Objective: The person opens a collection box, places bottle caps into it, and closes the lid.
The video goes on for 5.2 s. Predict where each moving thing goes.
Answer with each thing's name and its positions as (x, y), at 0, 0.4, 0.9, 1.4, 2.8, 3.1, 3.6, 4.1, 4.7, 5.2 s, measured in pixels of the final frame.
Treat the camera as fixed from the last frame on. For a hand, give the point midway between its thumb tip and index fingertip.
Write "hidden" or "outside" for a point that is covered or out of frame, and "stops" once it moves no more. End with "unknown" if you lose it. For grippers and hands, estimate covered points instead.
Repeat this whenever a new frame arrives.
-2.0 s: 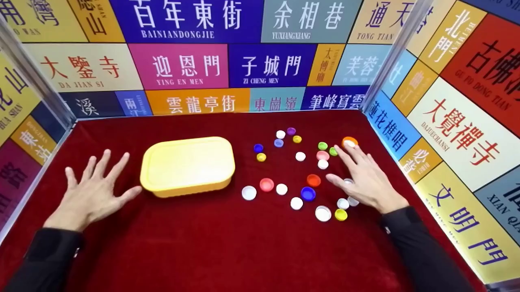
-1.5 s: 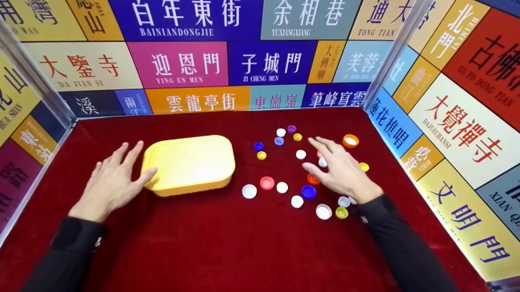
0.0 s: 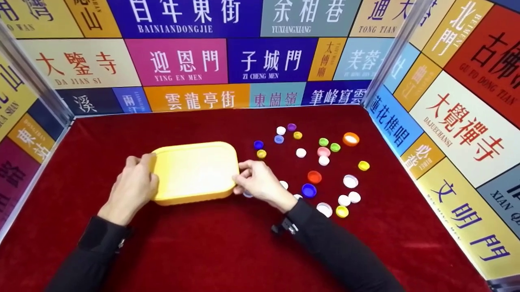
yellow plastic box: (195, 183) (202, 193) (216, 202) (216, 201) (214, 202) (214, 202) (215, 202) (215, 196) stops
yellow plastic lid: (193, 170) (201, 181) (216, 192) (216, 192) (214, 191) (213, 189) (210, 184) (209, 148) (163, 123) (134, 132)
left hand: (159, 158) (166, 165) (180, 172) (224, 185) (250, 209) (251, 206) (238, 192) (204, 155) (149, 124) (116, 135)
right hand: (239, 168) (247, 179) (263, 187) (264, 189) (268, 180) (266, 185) (266, 188) stops

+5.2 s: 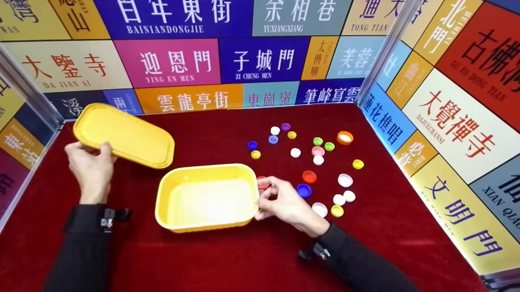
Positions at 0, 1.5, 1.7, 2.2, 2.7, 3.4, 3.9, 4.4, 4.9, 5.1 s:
yellow plastic lid: (124, 135) (128, 154) stops
left hand: (107, 139) (129, 154) (154, 155) (173, 183) (174, 190) stops
right hand: (259, 190) (259, 189) (259, 189) (259, 190) (260, 190) (265, 184) (287, 166) (332, 131) (345, 131) (344, 133)

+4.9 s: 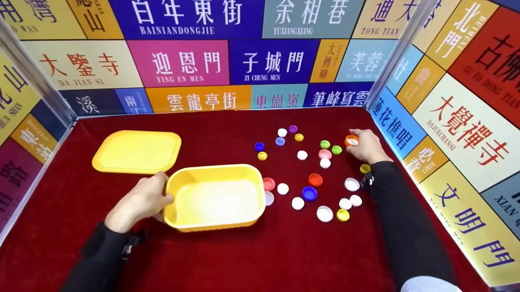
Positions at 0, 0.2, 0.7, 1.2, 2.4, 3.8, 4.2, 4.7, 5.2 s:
large orange bottle cap: (352, 141) (351, 141) (351, 140) (328, 134) (235, 204) stops
left hand: (177, 190) (177, 190) (178, 190) (181, 181) stops
right hand: (353, 135) (352, 136) (351, 136) (329, 128) (234, 197) (255, 160) (286, 140) (300, 125) (295, 128)

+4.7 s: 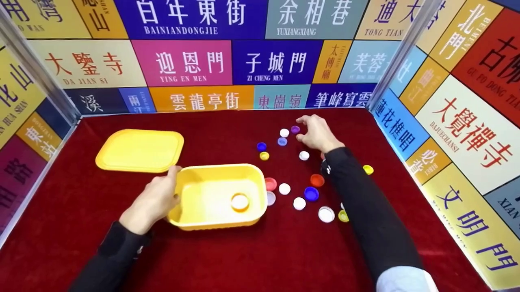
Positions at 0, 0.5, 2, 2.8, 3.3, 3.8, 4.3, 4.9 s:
small purple bottle cap: (295, 129) (295, 131) (250, 155) (237, 201) stops
right hand: (302, 126) (297, 129) (250, 152) (236, 192) (238, 178) (254, 154) (277, 131) (289, 129)

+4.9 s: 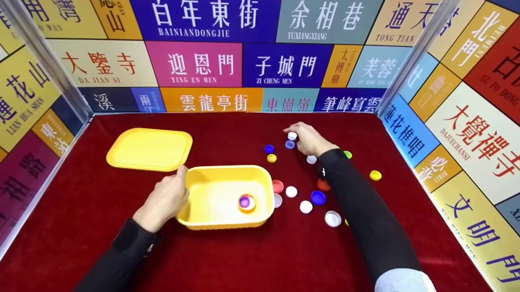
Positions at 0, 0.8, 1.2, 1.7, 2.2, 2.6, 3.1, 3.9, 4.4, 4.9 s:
small white bottle cap: (292, 135) (298, 141) (297, 140) (284, 143) (267, 161) (260, 178) (258, 194) stops
right hand: (297, 132) (298, 140) (298, 136) (285, 141) (267, 159) (259, 178) (259, 191) (274, 166) (300, 148) (308, 150)

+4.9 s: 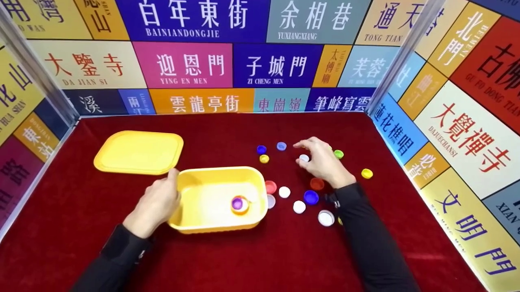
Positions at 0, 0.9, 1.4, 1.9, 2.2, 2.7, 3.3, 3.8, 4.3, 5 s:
small white bottle cap: (304, 158) (304, 158) (302, 164) (297, 161) (285, 160) (256, 177) (255, 205) stops
right hand: (301, 150) (303, 157) (303, 161) (298, 158) (285, 157) (258, 176) (254, 192) (255, 187) (266, 167) (278, 143)

